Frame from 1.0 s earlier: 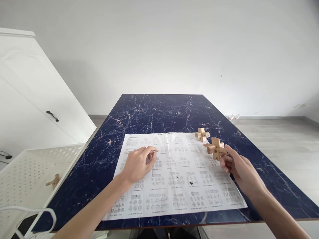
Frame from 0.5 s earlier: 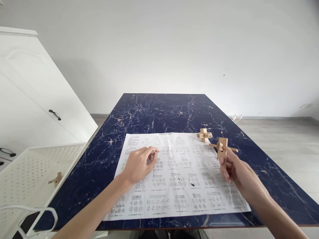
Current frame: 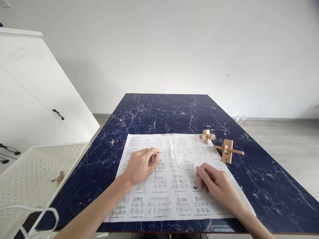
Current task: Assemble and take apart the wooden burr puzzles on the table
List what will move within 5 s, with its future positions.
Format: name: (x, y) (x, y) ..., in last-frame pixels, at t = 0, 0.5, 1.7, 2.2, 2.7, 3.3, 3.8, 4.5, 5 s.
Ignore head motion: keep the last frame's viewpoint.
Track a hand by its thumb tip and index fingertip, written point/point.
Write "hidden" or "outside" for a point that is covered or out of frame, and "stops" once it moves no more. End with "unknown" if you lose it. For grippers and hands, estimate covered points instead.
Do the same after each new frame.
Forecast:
small pale wooden burr puzzle: (207, 137) (207, 137) (207, 137) (207, 137) (203, 136) (170, 165) (162, 157) (157, 148) (158, 148)
left hand: (157, 155)/(160, 155) (153, 164)/(156, 162) (117, 182)/(119, 179) (116, 185)/(118, 186) (117, 186)/(117, 187) (155, 194)/(147, 159) (170, 171)/(168, 148) (156, 144)/(161, 143) (158, 146)/(161, 146)
right hand: (196, 167)/(199, 182) (194, 172)/(200, 187) (195, 175)/(199, 187) (201, 153)/(203, 162) (202, 139)/(204, 132) (174, 168)/(176, 166) (166, 158)/(170, 161) (161, 144)/(159, 146) (163, 145)/(163, 148)

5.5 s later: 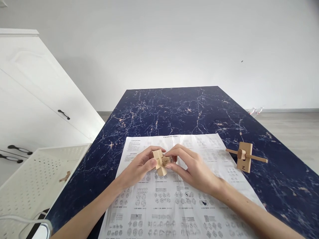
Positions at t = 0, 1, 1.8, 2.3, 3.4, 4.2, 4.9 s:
small pale wooden burr puzzle: (161, 162) (155, 151) (158, 156) (160, 154) (139, 148) (130, 148) (126, 147)
large numbered wooden burr puzzle: (244, 157) (244, 157) (244, 157) (244, 157) (244, 157) (244, 151) (232, 146)
small notched wooden piece: hidden hidden (167, 148) (172, 152) hidden hidden hidden
left hand: (158, 159)/(166, 153) (163, 164)/(153, 139) (166, 168)/(156, 143) (168, 166)/(161, 145) (150, 153)/(145, 139) (139, 150)/(133, 134) (174, 162)/(174, 151)
right hand: (166, 167)/(164, 157) (169, 159)/(170, 142) (176, 146)/(173, 150) (178, 145)/(180, 147) (175, 149)/(173, 148) (240, 169)/(233, 161) (246, 153)/(242, 153)

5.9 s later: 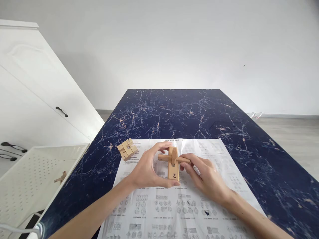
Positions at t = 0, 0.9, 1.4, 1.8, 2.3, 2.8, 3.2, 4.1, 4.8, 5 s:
left hand: (181, 187)/(174, 146) (181, 191)/(178, 152) (179, 192)/(178, 158) (179, 192)/(178, 158) (179, 194)/(178, 153) (179, 194)/(178, 151) (179, 194)/(179, 154) (180, 194)/(180, 156) (175, 185)/(176, 150) (176, 183)/(176, 149)
right hand: (184, 162)/(177, 163) (183, 167)/(178, 169) (183, 168)/(174, 167) (182, 166)/(174, 165) (183, 165)/(176, 165) (182, 169)/(175, 167) (183, 168)/(177, 167) (182, 171)/(175, 167) (185, 166)/(184, 171) (184, 166)/(187, 173)

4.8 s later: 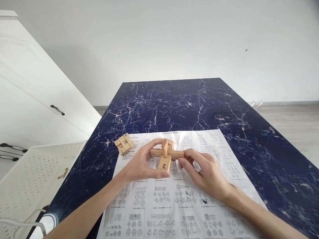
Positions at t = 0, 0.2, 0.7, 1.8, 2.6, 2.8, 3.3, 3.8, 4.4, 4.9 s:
large numbered wooden burr puzzle: (165, 156) (165, 155) (166, 153) (167, 158) (167, 162) (168, 163) (168, 165) (168, 165) (169, 165) (169, 168)
left hand: (171, 178)/(171, 143) (171, 176)/(172, 142) (164, 174)/(171, 137) (166, 194)/(175, 143) (174, 185)/(173, 149) (174, 188)/(174, 152) (175, 189)/(174, 152) (176, 191)/(175, 153) (181, 185)/(174, 153) (177, 184)/(175, 156)
right hand: (181, 159)/(181, 164) (180, 159)/(183, 166) (173, 167)/(172, 172) (177, 170)/(180, 180) (179, 162)/(176, 162) (178, 164)/(178, 167) (179, 166)/(178, 168) (178, 166)/(176, 166) (177, 165)/(184, 174) (179, 166)/(190, 177)

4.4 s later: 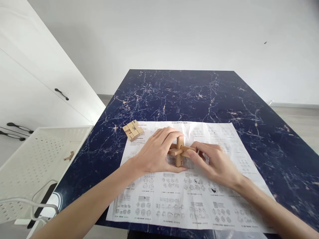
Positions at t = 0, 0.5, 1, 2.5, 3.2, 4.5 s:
large numbered wooden burr puzzle: (179, 151) (179, 154) (179, 157) (185, 148) (184, 148) (182, 147)
left hand: (190, 172)/(185, 140) (187, 170)/(188, 142) (189, 175)/(192, 143) (193, 169)/(186, 135) (192, 169)/(185, 134) (192, 179)/(186, 128)
right hand: (188, 151)/(194, 161) (191, 153)/(200, 164) (190, 156)/(202, 168) (193, 152)/(195, 161) stops

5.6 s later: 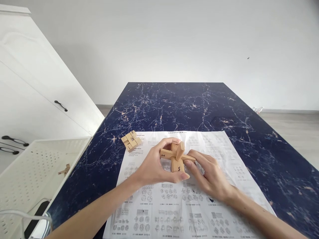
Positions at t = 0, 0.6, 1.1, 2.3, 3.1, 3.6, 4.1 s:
large numbered wooden burr puzzle: (177, 157) (180, 156) (180, 155) (179, 148) (169, 138) (172, 139) (180, 147)
flat slotted wooden piece: hidden hidden hidden hidden (199, 137) (184, 148) (190, 149)
left hand: (189, 181)/(182, 144) (186, 179)/(186, 144) (183, 177)/(184, 141) (175, 144)/(174, 148) (163, 132)/(163, 137) (166, 136)/(163, 138) (174, 148)/(172, 150)
right hand: (187, 161)/(190, 171) (189, 160)/(187, 167) (189, 157)/(195, 168) (184, 162)/(180, 149) (193, 149)/(186, 145) (186, 153)/(184, 150) (182, 156)/(180, 169)

